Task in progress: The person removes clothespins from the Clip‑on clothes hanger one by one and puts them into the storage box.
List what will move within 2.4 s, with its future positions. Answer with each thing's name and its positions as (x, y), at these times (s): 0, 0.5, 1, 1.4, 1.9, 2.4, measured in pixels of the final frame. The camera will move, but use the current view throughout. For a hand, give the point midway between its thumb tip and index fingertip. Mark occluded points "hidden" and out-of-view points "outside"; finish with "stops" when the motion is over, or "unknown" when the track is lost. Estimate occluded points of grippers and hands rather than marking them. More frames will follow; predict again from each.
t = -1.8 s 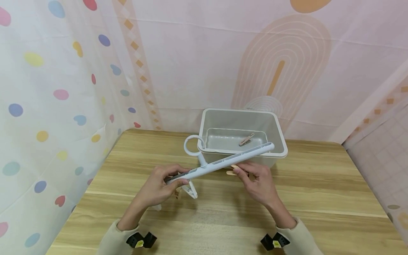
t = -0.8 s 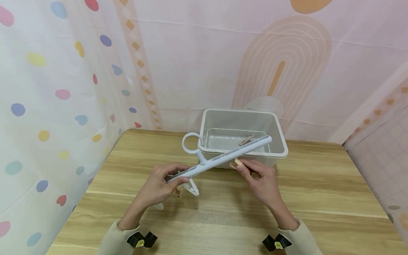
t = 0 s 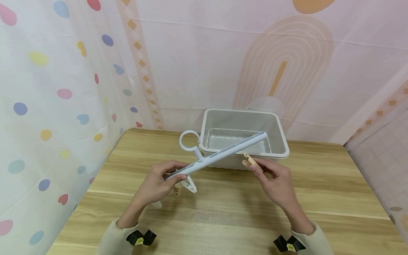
beige clothespin: (249, 161) (262, 153) (271, 142) (274, 133) (273, 124) (270, 119)
right hand: (241, 163) (254, 156) (263, 146) (264, 136) (263, 126) (260, 121)

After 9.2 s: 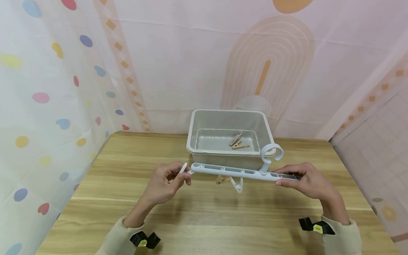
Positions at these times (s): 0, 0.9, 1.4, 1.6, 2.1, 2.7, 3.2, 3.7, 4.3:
white clothespin: (186, 169) (186, 166) (187, 169) (187, 168) (185, 170) (178, 153) (182, 141) (186, 131) (193, 119)
beige clothespin: (222, 179) (223, 174) (223, 174) (224, 175) (225, 176) (228, 171) stops
white clothespin: (238, 186) (238, 181) (238, 182) (239, 181) (240, 182) (242, 179) stops
left hand: (181, 176) (184, 169) (185, 168) (184, 171) (181, 173) (174, 156) (177, 144) (180, 135) (186, 124)

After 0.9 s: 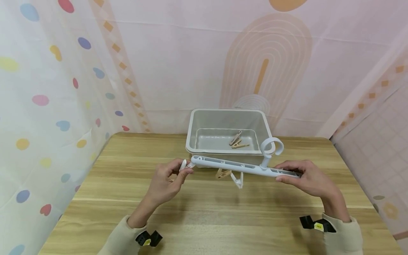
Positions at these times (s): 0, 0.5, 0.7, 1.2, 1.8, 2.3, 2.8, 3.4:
white clothespin: (186, 166) (186, 169) (186, 168) (185, 170) (178, 153) (181, 141) (185, 131) (192, 119)
left hand: (183, 169) (184, 168) (184, 171) (180, 173) (173, 156) (176, 144) (179, 135) (185, 124)

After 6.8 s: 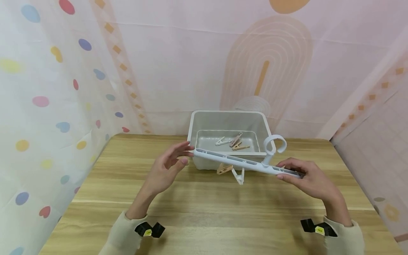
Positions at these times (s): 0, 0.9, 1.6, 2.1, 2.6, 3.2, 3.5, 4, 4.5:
light blue clip-on clothes hanger: (264, 169) (258, 169) (256, 170) (255, 171) (255, 173) (256, 172) (256, 172) (260, 170) (260, 170)
beige clothespin: (224, 169) (218, 170) (216, 172) (209, 171) (205, 171) (204, 170) (197, 168) (189, 163) (182, 151)
white clothespin: (239, 177) (233, 178) (231, 179) (231, 180) (231, 182) (231, 182) (232, 182) (235, 180) (236, 180)
left hand: (181, 151) (200, 170) (208, 172) (204, 172) (200, 171) (198, 170) (192, 170) (183, 163) (178, 152)
right hand: (267, 172) (262, 173) (260, 174) (260, 175) (260, 179) (260, 177) (260, 178) (264, 176) (265, 176)

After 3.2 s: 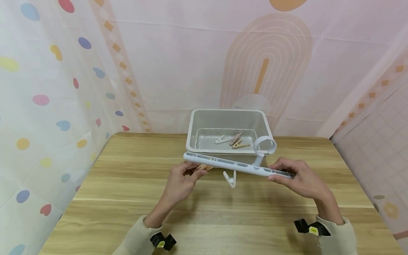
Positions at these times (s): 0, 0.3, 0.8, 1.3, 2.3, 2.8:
beige clothespin: (203, 168) (196, 167) (188, 161) (182, 150) (188, 129) (190, 120)
left hand: (197, 168) (192, 169) (183, 162) (178, 151) (183, 130) (185, 123)

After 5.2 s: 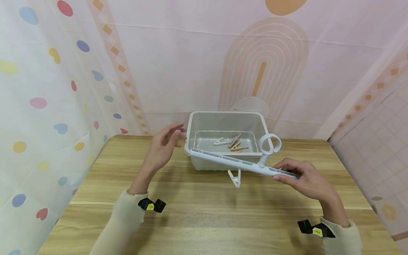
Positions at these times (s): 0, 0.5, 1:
left hand: (174, 128) (172, 139) (179, 152)

